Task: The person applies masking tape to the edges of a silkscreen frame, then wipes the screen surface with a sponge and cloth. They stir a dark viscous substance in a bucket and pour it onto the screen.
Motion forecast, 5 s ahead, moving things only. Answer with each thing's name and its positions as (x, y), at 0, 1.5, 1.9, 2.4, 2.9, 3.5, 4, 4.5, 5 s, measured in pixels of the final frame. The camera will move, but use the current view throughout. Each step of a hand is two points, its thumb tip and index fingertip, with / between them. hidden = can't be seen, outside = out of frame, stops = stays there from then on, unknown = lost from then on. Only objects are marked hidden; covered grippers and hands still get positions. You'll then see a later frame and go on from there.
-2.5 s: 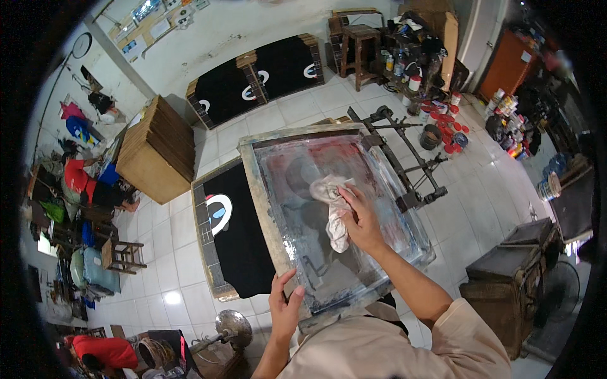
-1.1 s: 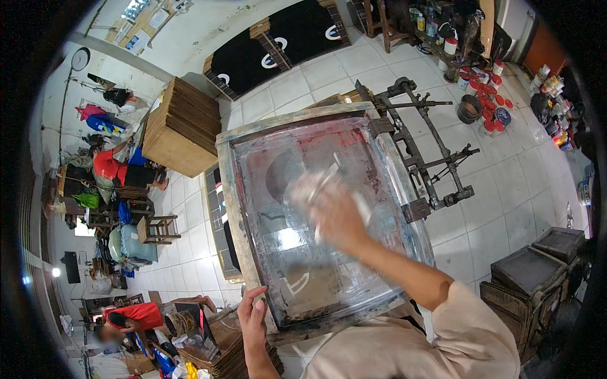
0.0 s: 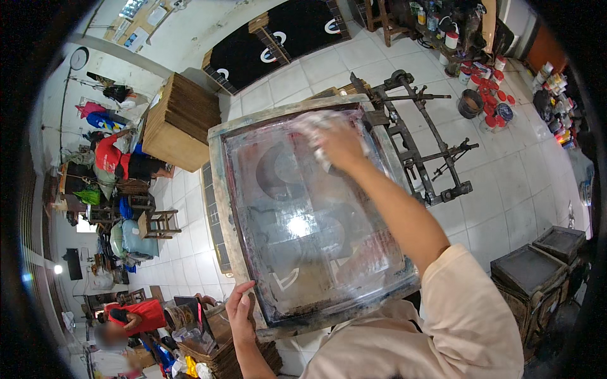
wooden silkscreen frame: (308, 210) (311, 223) (297, 226) (235, 277) stops
stained white cloth: (322, 133) (391, 274) (367, 286) (264, 305) (227, 318) (227, 350) (205, 350) (203, 351) (192, 335)
pink spatula: hidden hidden hidden (200, 320) (200, 320) (208, 316) (170, 288) (160, 278) (158, 277)
left hand: (247, 295)/(252, 284) (288, 270)/(276, 251) (302, 267)/(281, 248) (243, 318)/(245, 310) (211, 327)/(215, 325) (209, 351)/(214, 352) (194, 350)/(195, 355) (194, 350)/(194, 358) (184, 354)/(187, 360)
right hand: (315, 153)/(305, 134) (385, 281)/(379, 276) (353, 292)/(352, 284) (250, 327)/(246, 315) (211, 302)/(208, 295) (214, 295)/(211, 293) (171, 271)/(172, 269) (159, 275)/(162, 273) (165, 281)/(168, 277)

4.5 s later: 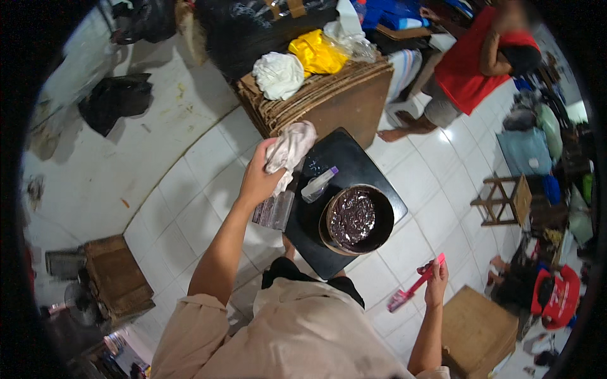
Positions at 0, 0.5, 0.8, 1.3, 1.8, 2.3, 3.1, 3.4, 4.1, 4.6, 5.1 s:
stained white cloth: (290, 148) (339, 151) stops
pink spatula: (415, 284) (430, 270) (445, 257) (401, 216) (380, 226) (360, 242) (375, 260) (341, 278) (333, 273) (329, 277) (334, 269)
bucket of dark ink: (358, 220) (358, 220) (358, 220) (354, 213) (334, 239) (321, 259) (331, 243) (328, 247) (332, 243) stops
left hand: (286, 166)/(278, 139) (295, 142)/(290, 119) (311, 239)/(304, 225) (328, 236)/(325, 223) (322, 262)/(320, 255) (316, 278)/(313, 267) (318, 270)/(305, 255) (313, 266)/(311, 256) (313, 262)/(307, 252) stops
right hand: (437, 260)/(431, 265) (425, 250)/(421, 255) (457, 237)/(447, 237) (379, 200)/(371, 197) (352, 222)/(340, 217) (338, 245)/(323, 233) (396, 254)/(388, 243) (347, 280)/(343, 267) (340, 269)/(353, 264) (341, 274)/(347, 266) (340, 268)/(348, 261)

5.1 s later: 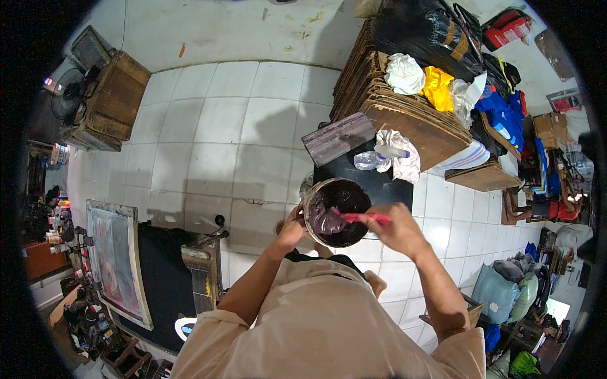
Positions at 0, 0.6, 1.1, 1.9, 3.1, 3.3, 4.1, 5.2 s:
pink spatula: (357, 218) (355, 221) (350, 221) (367, 225) (125, 312) (119, 306) (122, 299) (104, 275)
bucket of dark ink: (337, 213) (339, 212) (336, 212) (341, 203) (156, 292) (152, 291) (140, 287) (128, 293)
left hand: (311, 215)/(311, 204) (317, 220)/(313, 204) (315, 218)/(313, 206) (322, 231)/(319, 218) (170, 316)/(162, 312) (161, 315)/(157, 313) (150, 313)/(144, 312) (140, 319)/(138, 311)
right hand: (359, 222)/(366, 223) (355, 226)/(363, 228) (357, 220)/(363, 223) (373, 228)/(378, 229) (118, 301)/(115, 298) (111, 290)/(110, 288) (114, 292)/(117, 281) (95, 264)/(97, 255)

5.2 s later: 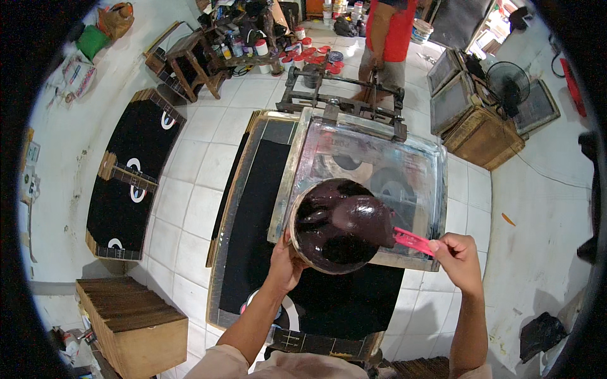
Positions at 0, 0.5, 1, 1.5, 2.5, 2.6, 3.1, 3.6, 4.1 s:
pink spatula: (398, 235) (384, 188) (347, 182) (381, 193) (425, 163) (428, 165) (343, 237) (350, 239) (379, 217)
bucket of dark ink: (337, 226) (284, 234) (278, 240) (286, 241) (326, 223) (329, 223) (335, 227) (334, 225) (329, 210)
left hand: (292, 234)/(300, 225) (252, 245)/(264, 237) (246, 251)/(257, 242) (259, 252)/(267, 242) (292, 236)/(292, 221) (293, 235)/(293, 220) (296, 240)/(287, 217) (297, 235)/(289, 215) (285, 225)/(295, 216)
right hand: (430, 243)/(439, 258) (412, 199)/(419, 210) (372, 187)/(378, 188) (407, 204)/(409, 203) (457, 165)/(468, 171) (464, 167)/(475, 174) (364, 241)/(376, 244) (380, 242)/(389, 252) (412, 223)/(418, 235)

